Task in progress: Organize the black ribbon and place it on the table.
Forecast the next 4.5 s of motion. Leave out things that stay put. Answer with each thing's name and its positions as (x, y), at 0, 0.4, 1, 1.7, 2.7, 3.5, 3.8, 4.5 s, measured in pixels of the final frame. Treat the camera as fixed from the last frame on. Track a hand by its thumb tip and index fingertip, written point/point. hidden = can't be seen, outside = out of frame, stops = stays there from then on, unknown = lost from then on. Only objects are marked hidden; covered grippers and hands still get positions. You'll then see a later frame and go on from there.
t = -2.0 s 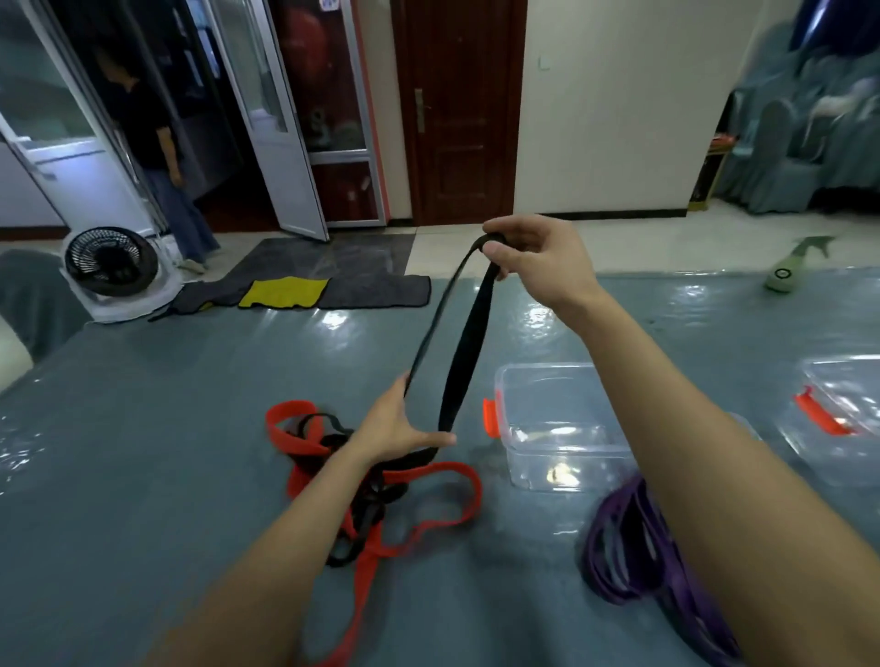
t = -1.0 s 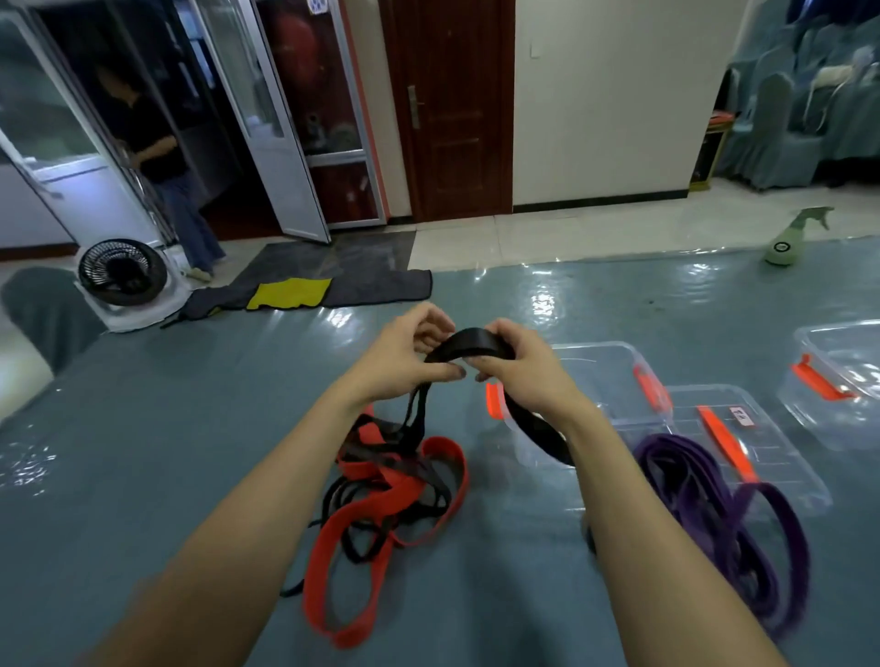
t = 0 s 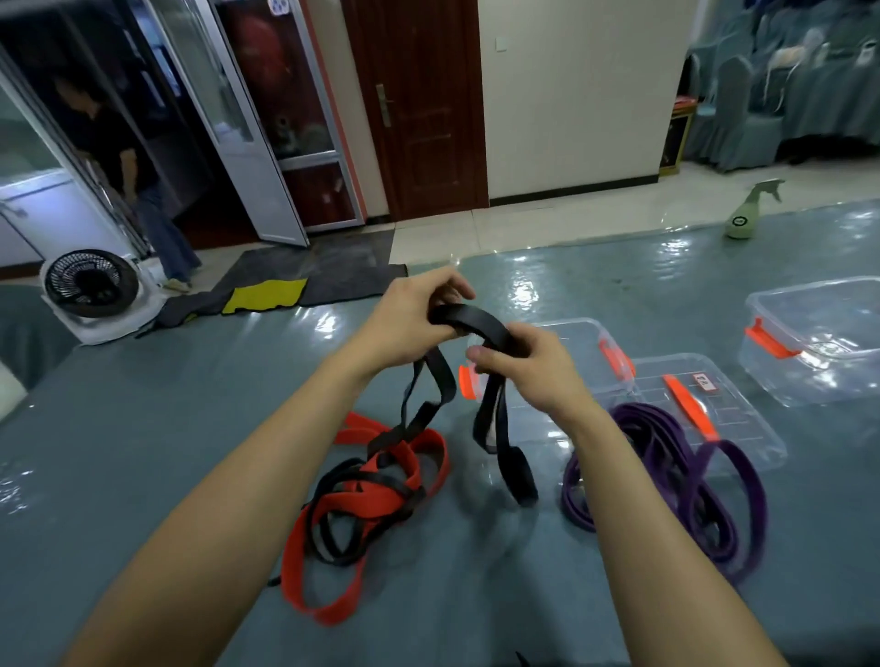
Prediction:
wide black ribbon: (474, 330) (528, 377) (480, 463) (424, 450) (456, 473) (489, 439) (533, 349) (601, 334)
red ribbon: (364, 502) (364, 502) (370, 494) (317, 446) (334, 497) (343, 473) stops
left hand: (464, 330)/(466, 302) (444, 470)/(434, 423) (380, 500)/(388, 483) (262, 387)/(272, 370) (387, 444)/(374, 422) (459, 449)/(467, 390) (508, 365)/(494, 333) (614, 258)/(584, 242)
right hand: (472, 353)/(483, 354) (533, 308)/(533, 351) (486, 439)/(498, 460) (393, 391)/(415, 406) (433, 420)/(461, 431) (460, 371)/(478, 382) (510, 289)/(519, 281) (604, 279)/(611, 282)

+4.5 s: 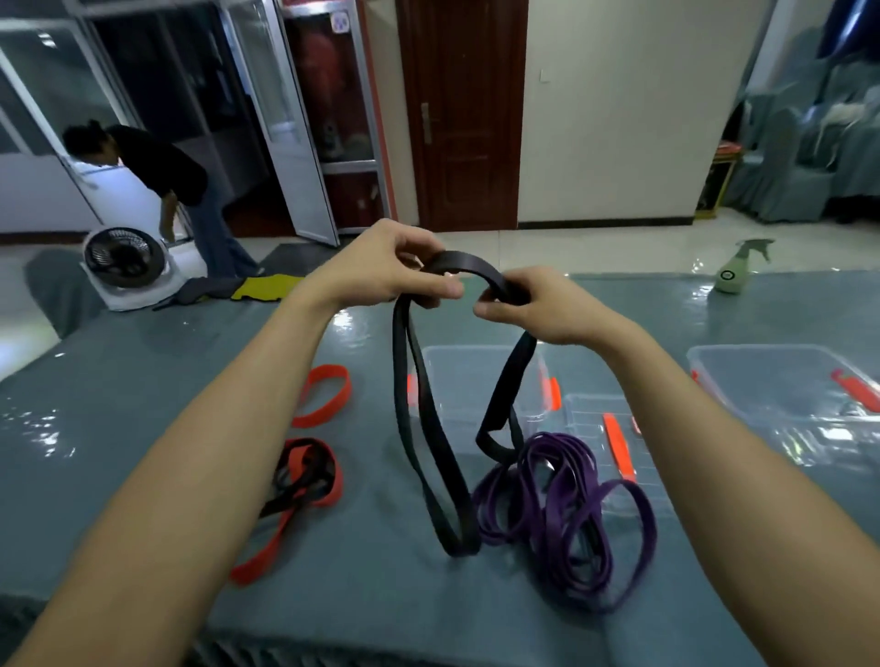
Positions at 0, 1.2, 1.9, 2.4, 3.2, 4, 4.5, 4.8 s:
wide black ribbon: (461, 358) (462, 374) (477, 362) (695, 445) outside (866, 521) outside outside
left hand: (460, 295)/(453, 277) (465, 247)/(443, 235) (405, 274)/(406, 278) (558, 450)/(563, 425) outside outside/(867, 508) outside/(845, 488) outside/(873, 531)
right hand: (474, 311)/(488, 315) (435, 410)/(440, 399) (513, 423)/(521, 396) (675, 435)/(707, 401) outside outside outside outside

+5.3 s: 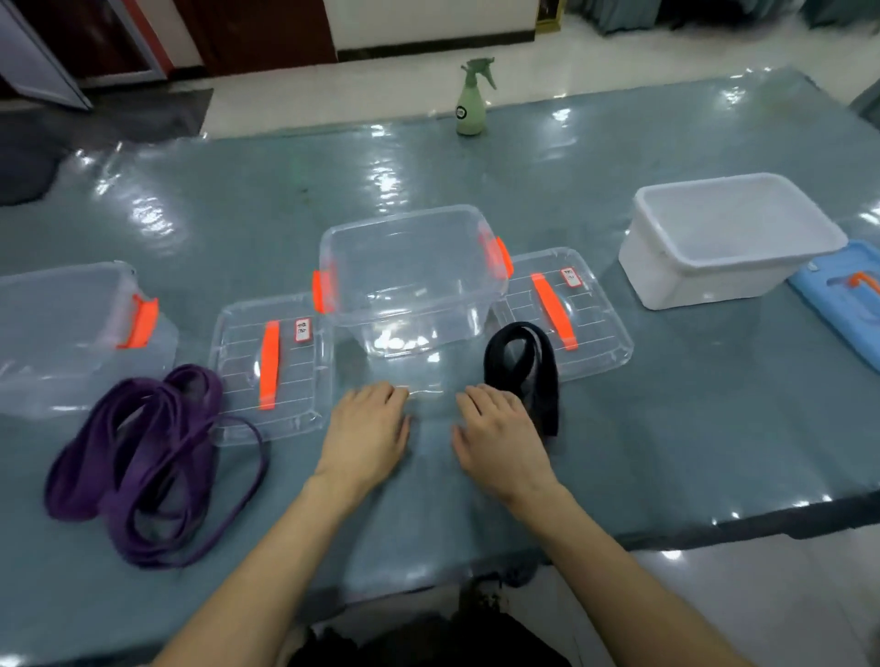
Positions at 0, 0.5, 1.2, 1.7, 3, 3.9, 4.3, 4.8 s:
left hand: (403, 422)/(399, 408) (1, 496)/(3, 484) outside outside outside outside outside outside
right hand: (460, 426)/(467, 410) (102, 463)/(114, 452) outside outside outside outside outside outside

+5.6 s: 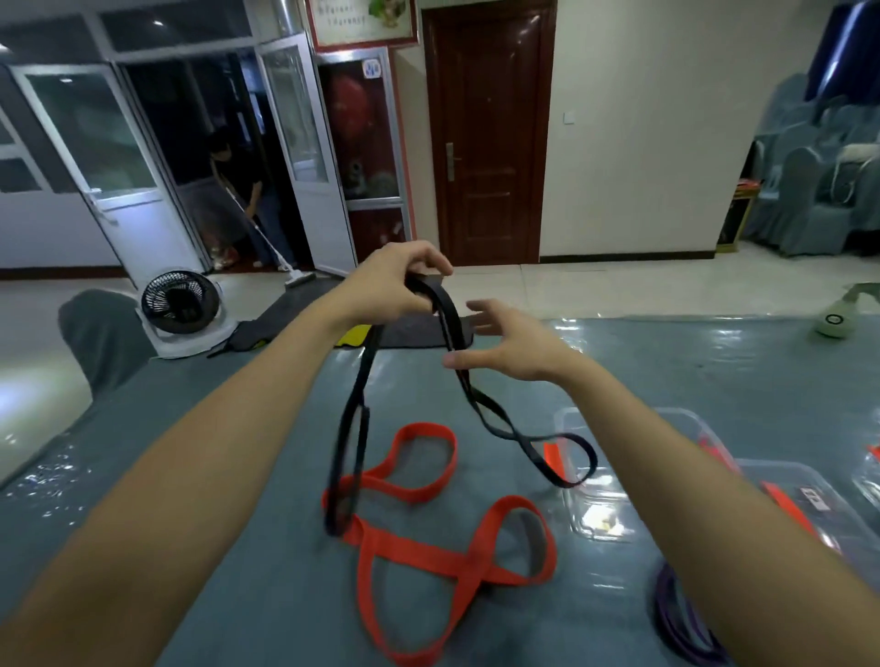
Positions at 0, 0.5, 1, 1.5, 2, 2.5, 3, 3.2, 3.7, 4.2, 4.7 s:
thin black ribbon: (433, 358) (471, 306) (534, 284) (777, 325) (845, 406) (865, 500) outside outside outside outside outside
left hand: (434, 308)/(449, 278) (436, 232)/(428, 229) (574, 151)/(585, 144) outside (662, 415)/(666, 394) outside/(827, 463) outside outside outside outside outside
right hand: (441, 362)/(463, 313) (464, 254)/(472, 248) (586, 231)/(577, 239) (722, 347)/(714, 332) outside (855, 435)/outside outside outside outside outside outside

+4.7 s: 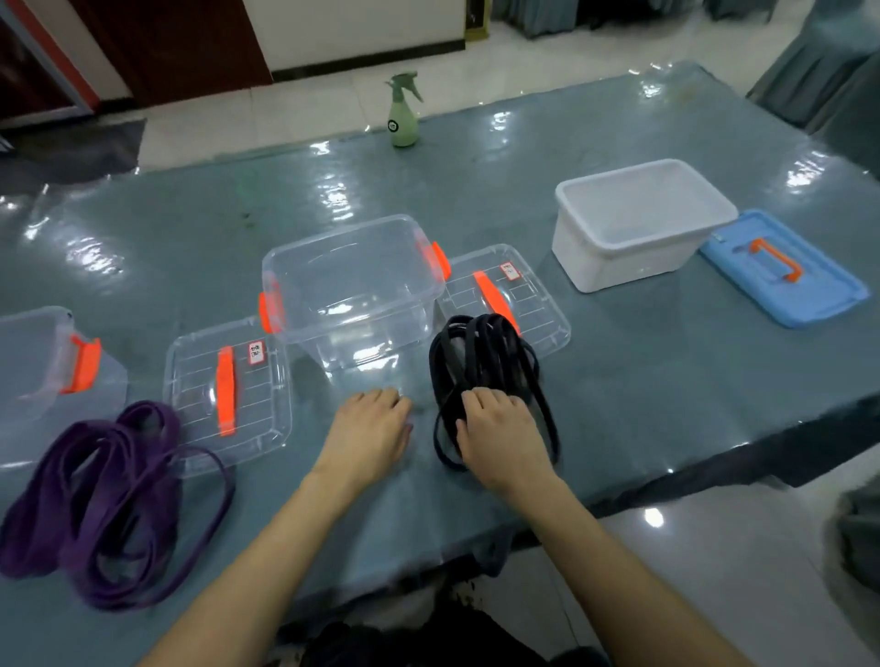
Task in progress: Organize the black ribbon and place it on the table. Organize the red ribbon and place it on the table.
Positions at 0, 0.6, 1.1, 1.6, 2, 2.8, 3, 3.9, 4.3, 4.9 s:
left hand: (407, 426)/(399, 414) outside outside outside outside outside outside outside outside outside
right hand: (463, 419)/(467, 411) (58, 548)/(73, 531) outside outside outside outside outside outside outside outside

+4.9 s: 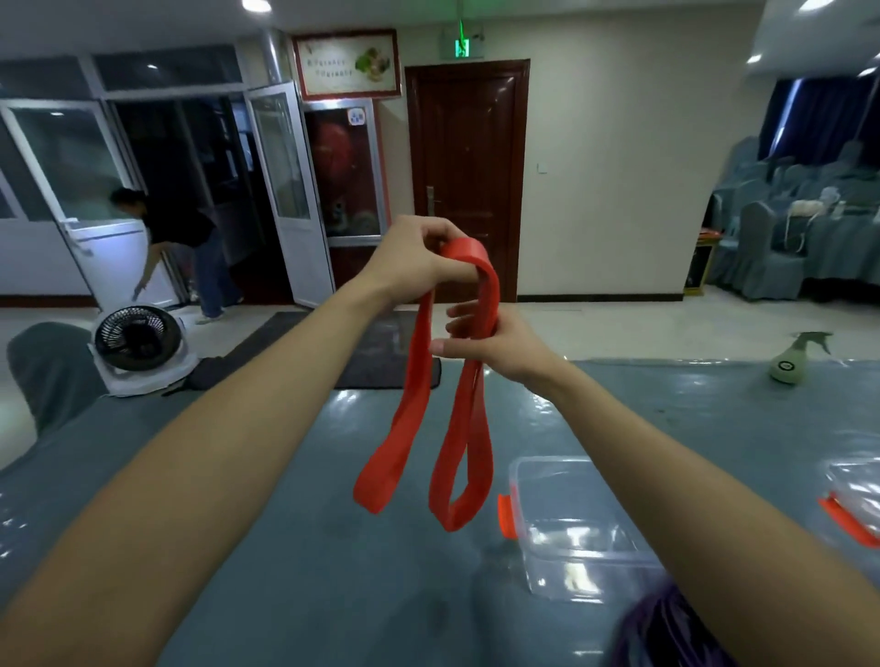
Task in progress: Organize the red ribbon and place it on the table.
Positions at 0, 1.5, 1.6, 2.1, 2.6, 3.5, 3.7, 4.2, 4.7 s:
red ribbon: (443, 378) outside outside outside outside outside outside outside outside
left hand: (486, 277)/(474, 255) outside/(875, 569) outside outside outside outside outside outside outside
right hand: (431, 348)/(450, 317) outside outside outside outside outside outside outside outside

